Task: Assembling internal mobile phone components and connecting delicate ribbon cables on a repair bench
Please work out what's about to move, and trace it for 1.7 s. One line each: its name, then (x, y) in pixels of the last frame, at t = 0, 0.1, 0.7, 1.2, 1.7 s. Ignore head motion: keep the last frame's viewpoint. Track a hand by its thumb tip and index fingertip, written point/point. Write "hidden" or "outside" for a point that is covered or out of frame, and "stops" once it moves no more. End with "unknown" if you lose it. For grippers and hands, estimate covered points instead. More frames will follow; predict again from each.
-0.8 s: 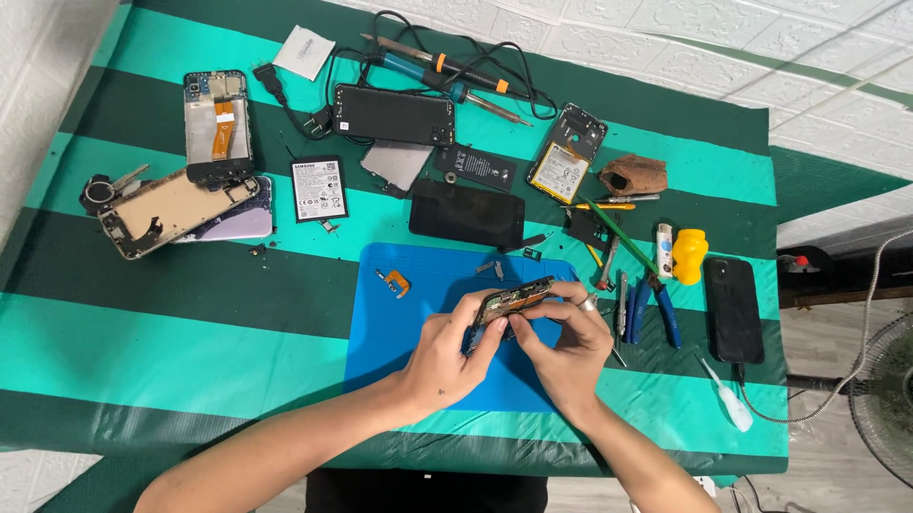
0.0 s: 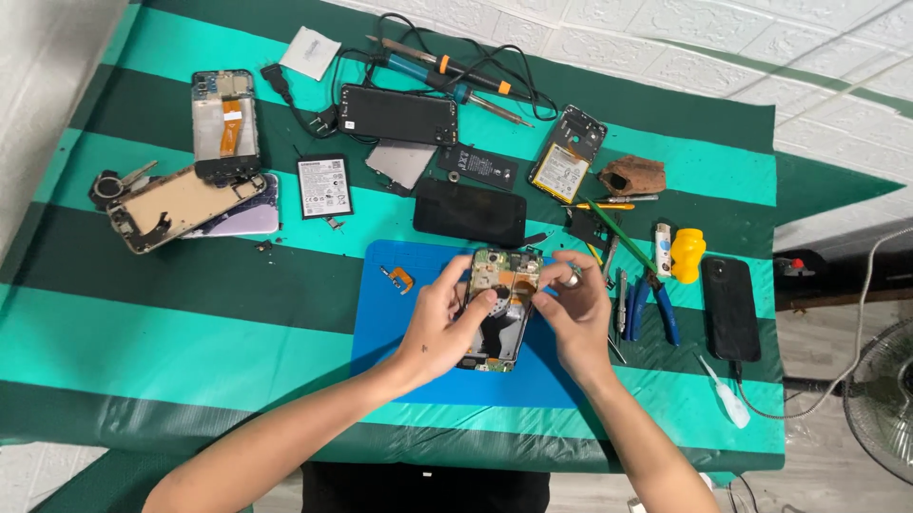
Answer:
open phone with exposed green circuit board: (499, 308) (490, 302) (359, 191) (363, 193) (455, 264)
small orange ribbon cable: (399, 279) (399, 279) (399, 279) (391, 277) (519, 262)
left hand: (486, 295)/(494, 270) (487, 286)/(490, 256) (351, 157)/(324, 140) (347, 158)/(331, 139) (460, 254)/(452, 215)
right hand: (533, 290)/(558, 256) (534, 288)/(559, 254) (455, 308)/(449, 294) (391, 293)/(394, 299) (531, 262)/(531, 241)

